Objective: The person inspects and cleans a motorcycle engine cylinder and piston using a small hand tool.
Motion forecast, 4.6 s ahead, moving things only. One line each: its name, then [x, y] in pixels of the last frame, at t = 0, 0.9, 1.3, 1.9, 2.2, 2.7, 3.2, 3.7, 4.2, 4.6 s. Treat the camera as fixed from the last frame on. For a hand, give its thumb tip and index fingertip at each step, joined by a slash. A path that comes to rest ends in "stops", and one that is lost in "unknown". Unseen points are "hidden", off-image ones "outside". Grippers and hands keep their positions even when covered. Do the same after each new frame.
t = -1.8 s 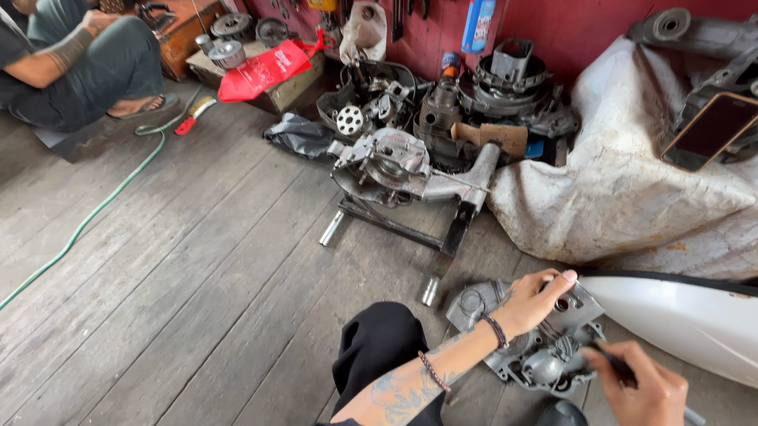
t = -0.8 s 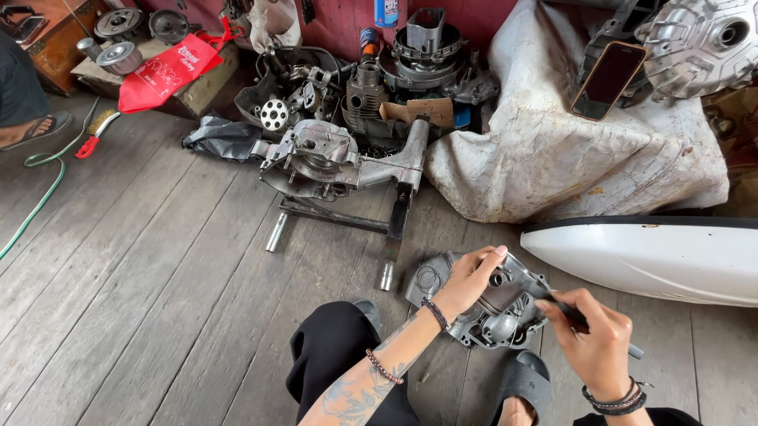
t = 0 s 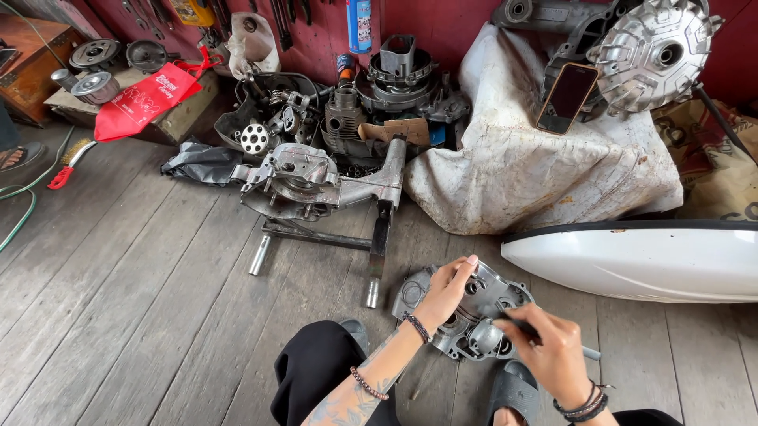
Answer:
small dark-handled brush: [535, 331] [550, 321] [548, 305] [547, 301] [548, 301] [551, 303] [553, 300] [545, 301] [542, 296] [534, 295]
left hand: [471, 258]/[477, 280] [475, 261]/[479, 281] [475, 263]/[481, 275] [493, 289]/[490, 276] [499, 296]/[491, 268] [499, 301]/[492, 268] [502, 298]/[495, 267] [489, 283]/[492, 267] [483, 278]/[488, 263] [480, 274]/[487, 267]
right hand: [499, 326]/[509, 318] [516, 313]/[529, 308] [526, 304]/[534, 297] [517, 308]/[528, 297] [515, 317]/[528, 301] [506, 322]/[525, 305] [512, 317]/[529, 302] [499, 321]/[519, 304] [493, 316]/[513, 300] [490, 314]/[509, 298]

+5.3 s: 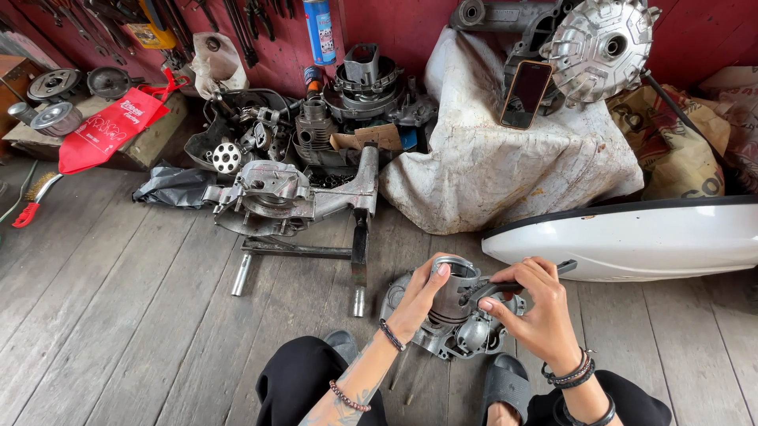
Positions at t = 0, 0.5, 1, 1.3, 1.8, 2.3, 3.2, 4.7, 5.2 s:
small dark-handled brush: [514, 284] [512, 287] [500, 297] [517, 288] [516, 290] [518, 291] [509, 301] [496, 311] [501, 305]
left hand: [448, 267]/[462, 270] [433, 261]/[460, 270] [422, 257]/[445, 263] [440, 266]/[461, 279] [440, 267]/[461, 280] [445, 271]/[460, 284] [440, 272]/[461, 283] [445, 269]/[448, 285] [441, 267]/[454, 278]
right hand: [478, 307]/[494, 288] [477, 311]/[492, 292] [462, 328]/[479, 308] [479, 311]/[496, 291] [480, 312]/[496, 293] [481, 313]/[496, 295] [472, 318]/[489, 301] [462, 334]/[478, 312] [469, 329]/[484, 308]

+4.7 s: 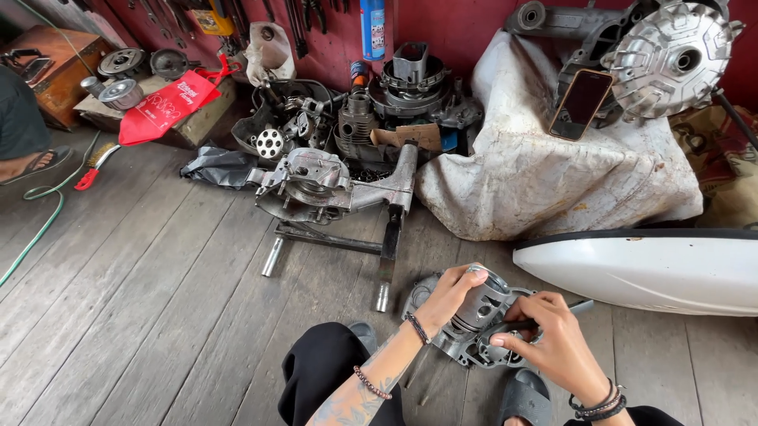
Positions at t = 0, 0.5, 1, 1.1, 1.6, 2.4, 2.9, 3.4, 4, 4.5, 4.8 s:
small dark-handled brush: [529, 323] [536, 317] [537, 319] [551, 313] [549, 316] [563, 314] [556, 314] [555, 315] [545, 318] [557, 317] [537, 327]
left hand: [480, 274]/[481, 290] [476, 271]/[488, 284] [478, 272]/[482, 289] [481, 276]/[485, 293] [482, 278]/[485, 296] [486, 283]/[499, 300] [477, 279]/[493, 283] [480, 278]/[494, 288] [480, 277]/[487, 297] stops
right hand: [491, 342]/[509, 322] [499, 338]/[517, 318] [500, 339]/[517, 320] [513, 330]/[530, 311] [510, 335]/[530, 321] [527, 328]/[542, 315] [520, 328]/[537, 316] [518, 330]/[537, 317] [510, 335]/[529, 320] [521, 331]/[537, 317] [497, 348]/[517, 330]

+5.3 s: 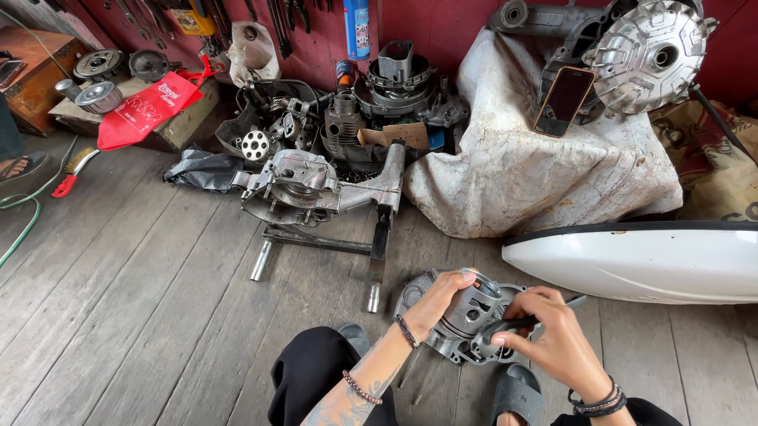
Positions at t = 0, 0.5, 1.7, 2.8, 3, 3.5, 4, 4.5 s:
small dark-handled brush: [527, 321] [529, 320] [545, 311] [532, 318] [523, 321] stops
right hand: [491, 342]/[510, 323] [496, 339]/[512, 322] [512, 318]/[525, 314] [498, 332]/[515, 320] [488, 339]/[505, 323] [492, 338]/[508, 320] [493, 340]/[510, 319] [490, 342]/[509, 329]

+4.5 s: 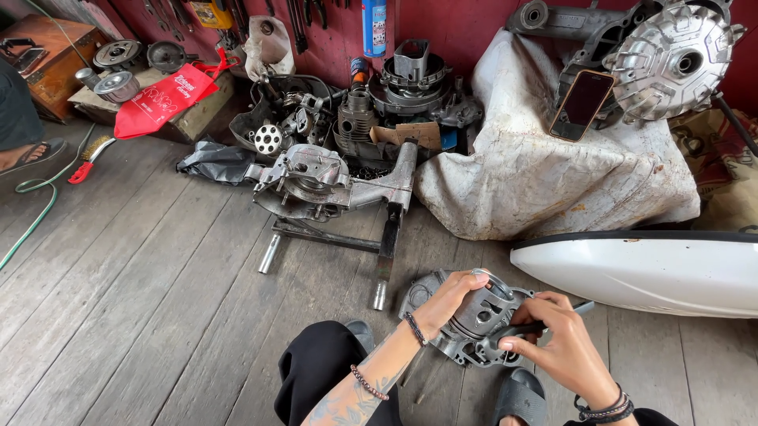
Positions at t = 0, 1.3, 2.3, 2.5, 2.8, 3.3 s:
small dark-handled brush: [537, 325] [542, 323] [556, 319] [536, 328] [552, 321] [544, 324]
right hand: [499, 345]/[518, 332] [505, 339]/[523, 323] [518, 331]/[534, 319] [497, 347]/[517, 332] [515, 334]/[532, 321] [506, 339]/[527, 325]

